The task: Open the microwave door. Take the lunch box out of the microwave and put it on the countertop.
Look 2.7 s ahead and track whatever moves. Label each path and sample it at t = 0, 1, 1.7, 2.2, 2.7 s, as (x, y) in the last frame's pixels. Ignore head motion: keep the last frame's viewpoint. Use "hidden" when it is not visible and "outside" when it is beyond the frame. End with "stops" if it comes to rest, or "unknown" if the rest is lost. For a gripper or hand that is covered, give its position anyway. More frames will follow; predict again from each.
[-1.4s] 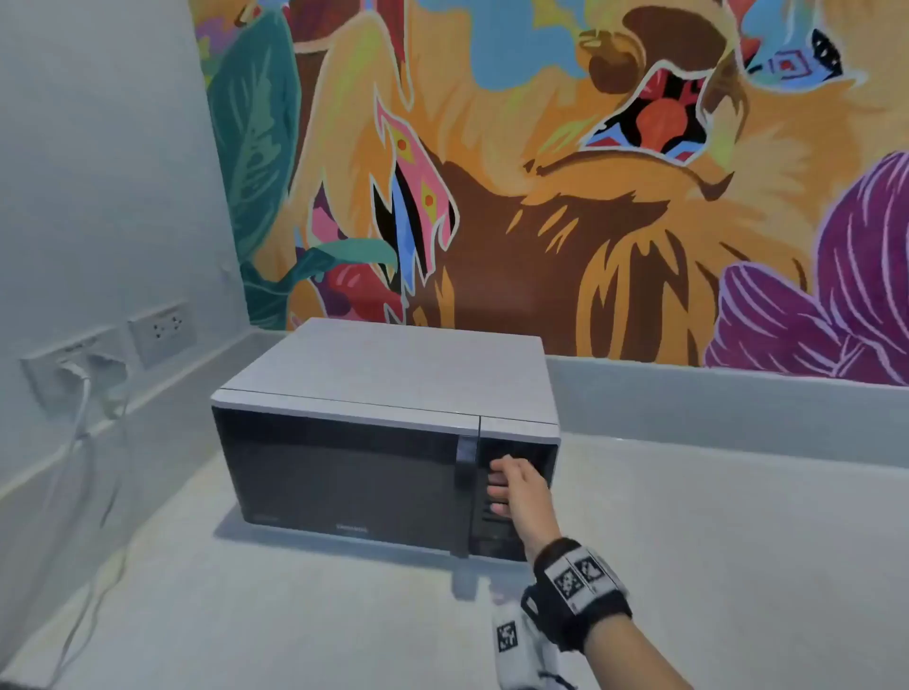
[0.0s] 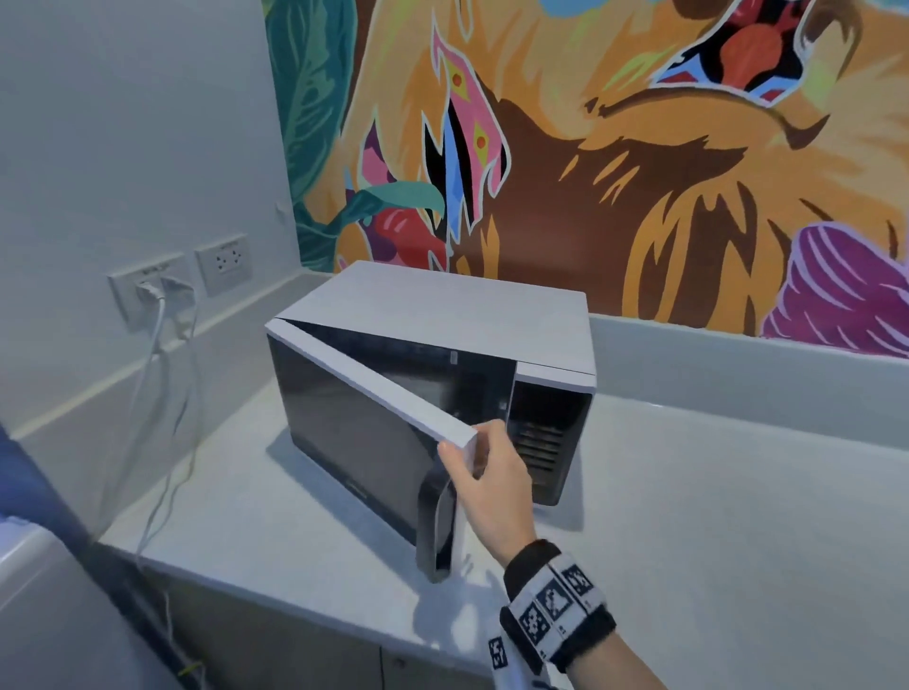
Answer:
translucent plastic lunch box: hidden (417, 379) (411, 397) (406, 410) (603, 574)

